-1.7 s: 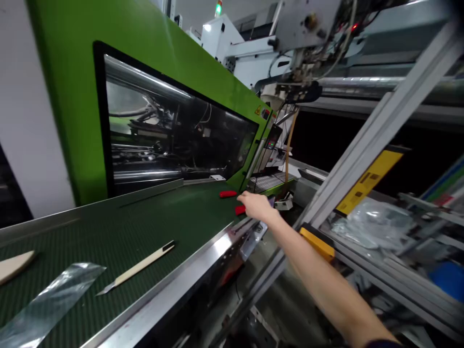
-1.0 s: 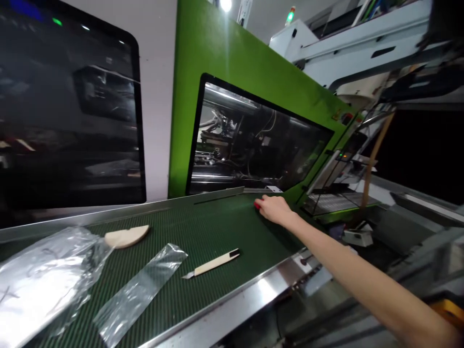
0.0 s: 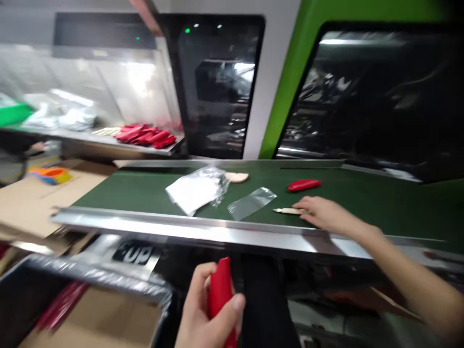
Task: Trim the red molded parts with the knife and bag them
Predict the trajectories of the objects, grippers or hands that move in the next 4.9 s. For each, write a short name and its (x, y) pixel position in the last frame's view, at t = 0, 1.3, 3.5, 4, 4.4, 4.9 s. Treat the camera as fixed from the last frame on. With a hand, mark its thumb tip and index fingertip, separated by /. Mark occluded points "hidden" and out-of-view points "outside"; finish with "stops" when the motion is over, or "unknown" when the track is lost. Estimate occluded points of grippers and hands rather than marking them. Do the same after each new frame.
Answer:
red molded plastic part: (222, 302) (275, 314) (243, 282) (262, 293) (265, 315) (260, 337)
craft knife with cream handle: (296, 211) (334, 331) hidden hidden hidden (304, 294)
left hand: (245, 290)/(224, 278) (245, 310)/(252, 307) (221, 263)/(223, 254) (242, 263)/(249, 256) (262, 279)/(262, 275) (261, 290)/(264, 282)
right hand: (292, 212)/(293, 209) (315, 324)/(309, 318) unknown

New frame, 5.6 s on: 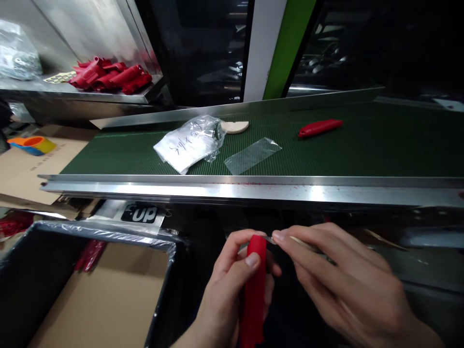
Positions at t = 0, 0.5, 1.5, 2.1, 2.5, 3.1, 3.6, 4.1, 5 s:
red molded plastic part: (254, 292) (241, 276) (234, 287) (235, 292) (234, 300) (242, 311) (247, 313) (243, 321) (286, 131)
craft knife with cream handle: (310, 247) (292, 285) (292, 246) (298, 244) (293, 253) (295, 253) (298, 253) (343, 252) hidden
left hand: (256, 249)/(263, 238) (236, 234)/(248, 226) (257, 261)/(247, 246) (259, 267)/(252, 253) (252, 274)/(257, 263) (245, 270)/(266, 275) (250, 268)/(269, 278) (241, 262)/(259, 271) (294, 137)/(294, 119)
right hand: (303, 261)/(277, 240) (286, 294)/(254, 283) (281, 258)/(256, 241) (289, 259)/(265, 242) (286, 265)/(260, 250) (290, 272)/(266, 262) (292, 269)/(268, 262) (315, 260)/(312, 252) unknown

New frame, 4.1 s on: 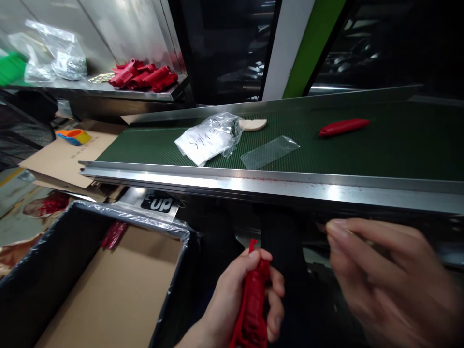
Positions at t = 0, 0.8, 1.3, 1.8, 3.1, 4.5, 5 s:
red molded plastic part: (253, 300) (305, 127) (298, 126) (292, 126) stops
red molded plastic part: (344, 127) (344, 127) (344, 127) (373, 161) (274, 226) (264, 279) (263, 280)
craft knife with cream handle: (359, 238) hidden hidden (411, 230) (303, 233) (309, 231) (308, 240)
left hand: (253, 246)/(270, 256) (313, 132)/(315, 114) (331, 114)/(329, 103) (358, 163)/(389, 122) (256, 246)/(237, 213) (266, 259)/(276, 238) (257, 239)/(274, 237)

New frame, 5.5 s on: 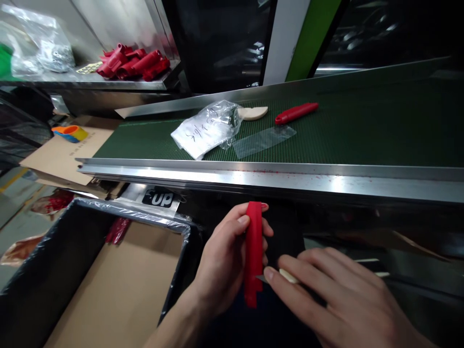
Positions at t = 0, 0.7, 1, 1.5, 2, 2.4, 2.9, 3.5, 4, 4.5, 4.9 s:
red molded plastic part: (254, 253) (256, 277) (257, 277) (260, 284) (262, 289) (262, 301) (255, 313) (257, 322) (236, 297) (233, 252) (232, 253)
craft knife with cream handle: (308, 277) (315, 235) (317, 236) (321, 238) (317, 244) (325, 242) (322, 246) (350, 231) (329, 254) (291, 297) (290, 294)
left hand: (249, 217)/(267, 210) (282, 258)/(273, 241) (282, 258)/(273, 241) (285, 273)/(283, 252) (281, 283)/(287, 262) (257, 266)/(300, 269) (239, 271)/(259, 281) (256, 276)/(317, 317) (250, 242)/(291, 252) (220, 209)/(243, 195) (218, 212)/(240, 196)
right hand: (307, 293)/(269, 279) (310, 249)/(282, 230) (312, 251)/(284, 231) (321, 253)/(294, 235) (316, 254)/(291, 238) (329, 260)/(301, 246) (332, 272)/(294, 262) (345, 246)/(326, 231) (329, 274)/(311, 257) (275, 315)/(249, 311) (276, 317)/(248, 306)

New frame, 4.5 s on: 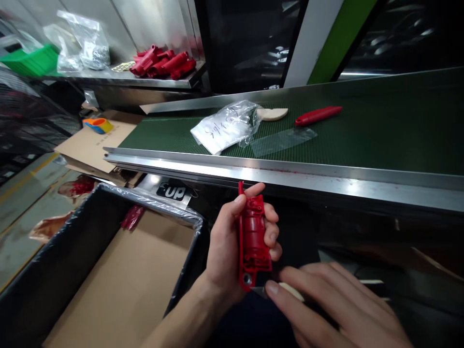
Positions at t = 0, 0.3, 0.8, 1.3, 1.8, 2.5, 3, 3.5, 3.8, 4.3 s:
red molded plastic part: (254, 237) (253, 237) (249, 233) (237, 230) (234, 210) (215, 205) (221, 211) (220, 207) (224, 209) (299, 217)
craft knife with cream handle: (304, 291) (303, 289) (307, 279) (336, 210) (360, 154) stops
small clear plastic bag: (283, 142) (283, 142) (283, 142) (283, 142) (283, 142) (283, 142) (281, 137) (258, 199) (258, 207) (248, 216)
left hand: (243, 197)/(266, 186) (242, 198)/(263, 187) (238, 194)/(258, 184) (229, 193)/(248, 183) (243, 203)/(242, 190) (217, 191)/(217, 185) (219, 191)/(221, 187) (239, 192)/(225, 183) (235, 209)/(221, 186) (237, 211)/(236, 209)
right hand: (295, 297)/(269, 290) (294, 301)/(267, 287) (303, 285)/(274, 271) unknown

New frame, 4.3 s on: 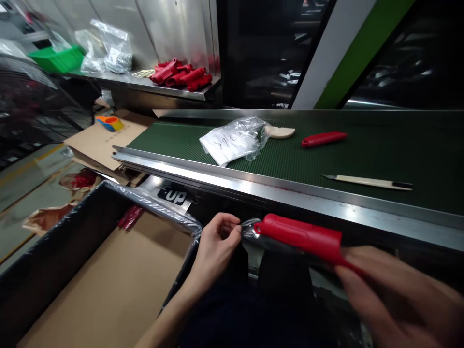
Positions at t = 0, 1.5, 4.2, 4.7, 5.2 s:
red molded plastic part: (303, 240) (213, 251) hidden hidden hidden
small clear plastic bag: (249, 230) (191, 235) hidden hidden hidden
left hand: (240, 225)/(238, 222) (194, 227)/(191, 225) unknown
right hand: (341, 273)/(339, 264) (240, 271)/(217, 264) (238, 148)/(237, 143) (236, 149)/(236, 145) (248, 130)/(251, 130)

